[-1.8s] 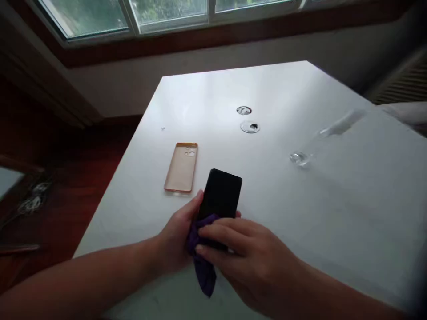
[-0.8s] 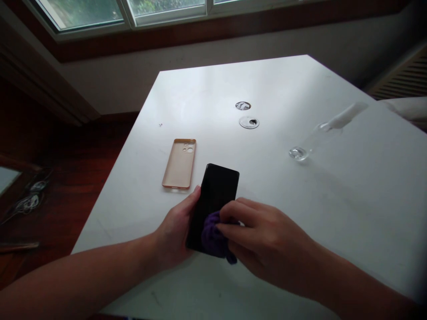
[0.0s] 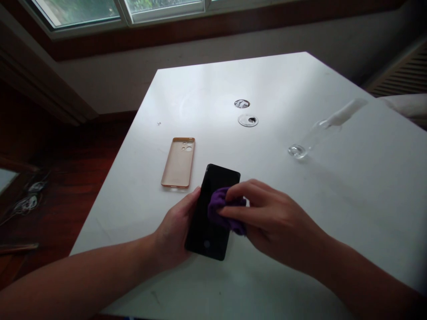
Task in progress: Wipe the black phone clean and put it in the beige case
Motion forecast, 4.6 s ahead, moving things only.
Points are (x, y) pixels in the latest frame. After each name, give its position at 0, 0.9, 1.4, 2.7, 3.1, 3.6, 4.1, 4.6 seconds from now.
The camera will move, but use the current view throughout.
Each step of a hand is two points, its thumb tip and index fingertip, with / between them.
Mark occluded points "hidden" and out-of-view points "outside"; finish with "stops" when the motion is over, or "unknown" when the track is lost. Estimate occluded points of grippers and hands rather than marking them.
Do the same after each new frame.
black phone: (215, 210) (216, 208) (220, 215) (216, 215) (214, 215) (217, 217) (217, 216) (222, 221)
purple cleaning cloth: (223, 209) (210, 237) (229, 192) (236, 181) (240, 185) (240, 187) (257, 182) (254, 176)
left hand: (203, 188)/(224, 193) (207, 194)/(221, 202) (209, 193)/(230, 199) (205, 189)/(229, 197) (204, 188)/(229, 198) (208, 192)/(229, 201) (205, 193)/(228, 203) (208, 196)/(230, 211)
right hand: (241, 212)/(219, 213) (224, 241)/(204, 243) (246, 198)/(224, 187) (253, 189)/(232, 179) (256, 188)/(237, 182) (256, 191)/(238, 186) (267, 181)/(253, 177) (245, 187)/(240, 173)

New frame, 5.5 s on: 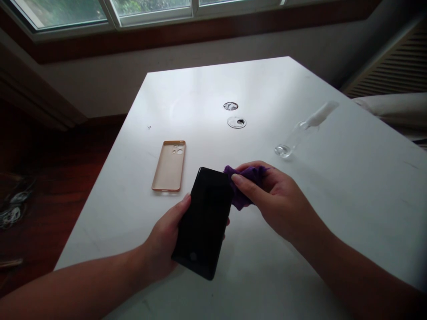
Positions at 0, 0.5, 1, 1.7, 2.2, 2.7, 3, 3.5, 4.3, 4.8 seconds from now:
black phone: (204, 220) (201, 219) (203, 213) (202, 211) (201, 214) (200, 212) (203, 216) (197, 208) (201, 219) (205, 217)
purple cleaning cloth: (243, 184) (240, 186) (224, 208) (219, 223) (233, 191) (224, 266) (236, 195) (223, 273) (242, 185) (229, 245)
left hand: (192, 194)/(217, 202) (192, 191)/(215, 200) (191, 193)/(212, 199) (190, 191)/(211, 199) (190, 191)/(213, 199) (189, 189)/(216, 202) (192, 193)/(212, 200) (186, 188)/(210, 195) (191, 193)/(214, 201) (191, 195)/(210, 198)
right hand: (234, 178)/(233, 175) (228, 188)/(229, 182) (218, 218)/(212, 214) (221, 232)/(201, 215) (232, 198)/(215, 182) (232, 271)/(201, 271) (230, 201)/(215, 189) (234, 281)/(201, 284) (229, 185)/(224, 178) (233, 254)/(205, 246)

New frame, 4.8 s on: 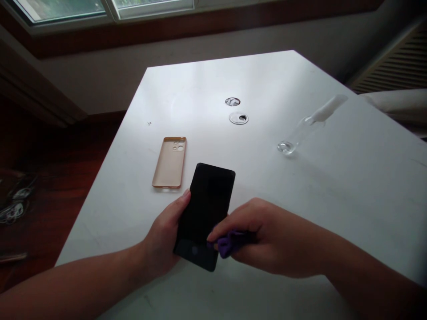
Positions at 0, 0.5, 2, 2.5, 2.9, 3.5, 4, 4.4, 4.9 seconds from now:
black phone: (206, 214) (208, 221) (218, 234) (219, 233) (219, 233) (218, 227) stops
purple cleaning cloth: (230, 243) (244, 180) (233, 201) (223, 231) (222, 235) (222, 213) (230, 206) (227, 208) (226, 212)
left hand: (192, 192)/(211, 195) (200, 195)/(217, 202) (225, 244)/(237, 226) (224, 246)/(235, 231) (227, 245)/(234, 231) (225, 238)/(228, 228) (224, 234)/(234, 217) stops
right hand: (234, 251)/(206, 244) (232, 182)/(225, 174) (231, 205)/(216, 192) (226, 234)/(206, 222) (224, 237)/(205, 227) (226, 218)/(208, 207) (227, 212)/(217, 199) (226, 214)/(213, 203) (224, 216)/(211, 206)

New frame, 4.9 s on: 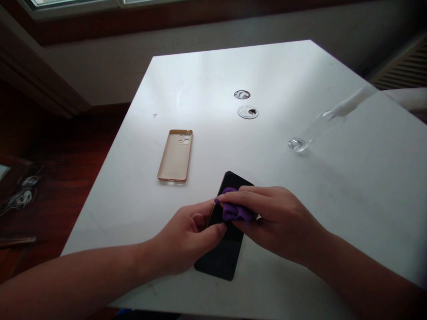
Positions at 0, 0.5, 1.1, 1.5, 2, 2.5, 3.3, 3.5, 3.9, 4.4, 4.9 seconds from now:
purple cleaning cloth: (236, 208) (241, 195) (231, 215) (233, 205) (229, 206) (227, 212) (238, 192) (229, 212) (236, 200) (230, 221) (235, 205)
left hand: (233, 227)/(242, 213) (232, 226)/(242, 212) (235, 235)/(244, 222) (231, 226)/(241, 208) (234, 228)/(240, 209) (236, 235)/(243, 216) (231, 226)/(242, 206) (235, 234)/(242, 212) (231, 226)/(240, 206) (239, 243)/(244, 219) (231, 228)/(238, 203)
right hand: (233, 212)/(220, 202) (239, 199)/(228, 186) (236, 225)/(220, 214) (235, 212)/(223, 203) (233, 211)/(219, 203) (229, 218)/(216, 210) (240, 198)/(228, 190) (232, 217)/(218, 209) (238, 204)/(223, 196) (232, 227)/(224, 226) (238, 212)/(223, 205)

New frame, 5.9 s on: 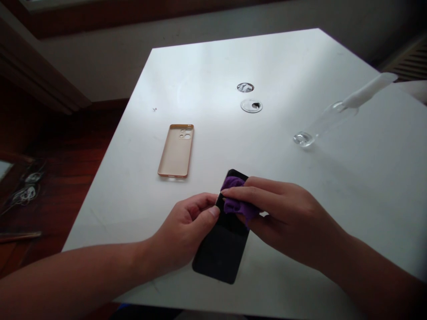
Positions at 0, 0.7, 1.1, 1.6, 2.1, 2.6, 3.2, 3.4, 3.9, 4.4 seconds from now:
black phone: (225, 226) (224, 228) (223, 229) (225, 226) (236, 221) (235, 222) (231, 214) stops
purple cleaning cloth: (238, 198) (241, 200) (240, 202) (237, 198) (229, 218) (239, 200) (247, 176) (229, 208) (228, 212) (250, 176)
left hand: (222, 207)/(232, 203) (220, 205)/(228, 203) (220, 203)/(227, 202) (223, 209)/(231, 197) (235, 221)/(236, 199) (235, 221)/(236, 201) (230, 211)/(229, 192) (231, 212)/(228, 193) (232, 213)/(229, 194) (227, 211)/(227, 190)
right hand: (242, 205)/(224, 196) (242, 207)/(226, 194) (243, 209)/(226, 196) (242, 206)/(224, 195) (231, 222)/(217, 212) (244, 203)/(226, 189) (250, 187)/(234, 174) (234, 214)/(216, 204) (234, 218)/(216, 205) (254, 189)/(237, 172)

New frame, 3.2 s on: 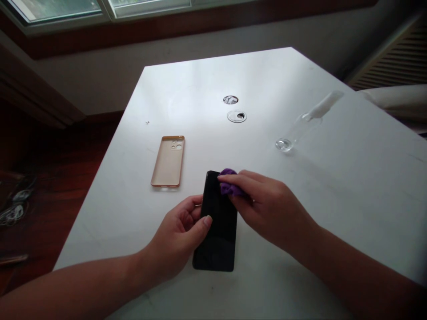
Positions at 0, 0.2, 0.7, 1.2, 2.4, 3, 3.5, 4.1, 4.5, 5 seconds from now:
black phone: (218, 220) (219, 218) (218, 219) (216, 219) (212, 209) (208, 213) (206, 209) (200, 217) (200, 228) (200, 221)
purple cleaning cloth: (231, 183) (215, 213) (214, 218) (233, 183) (224, 230) (235, 180) (225, 190) (209, 214) (228, 183) (207, 213)
left hand: (216, 216)/(217, 198) (216, 217)/(215, 200) (217, 218)/(216, 201) (213, 216)/(214, 197) (205, 204)/(204, 188) (200, 200)/(203, 187) (199, 195)/(203, 185) (194, 189)/(204, 195) (199, 190)/(205, 201) (198, 192)/(213, 201)
right hand: (234, 193)/(219, 182) (219, 219)/(203, 211) (219, 222)/(202, 212) (236, 194)/(221, 179) (230, 240)/(214, 235) (236, 189)/(221, 175) (225, 197)/(216, 196) (222, 240)/(198, 229) (236, 204)/(219, 181) (226, 238)/(199, 229)

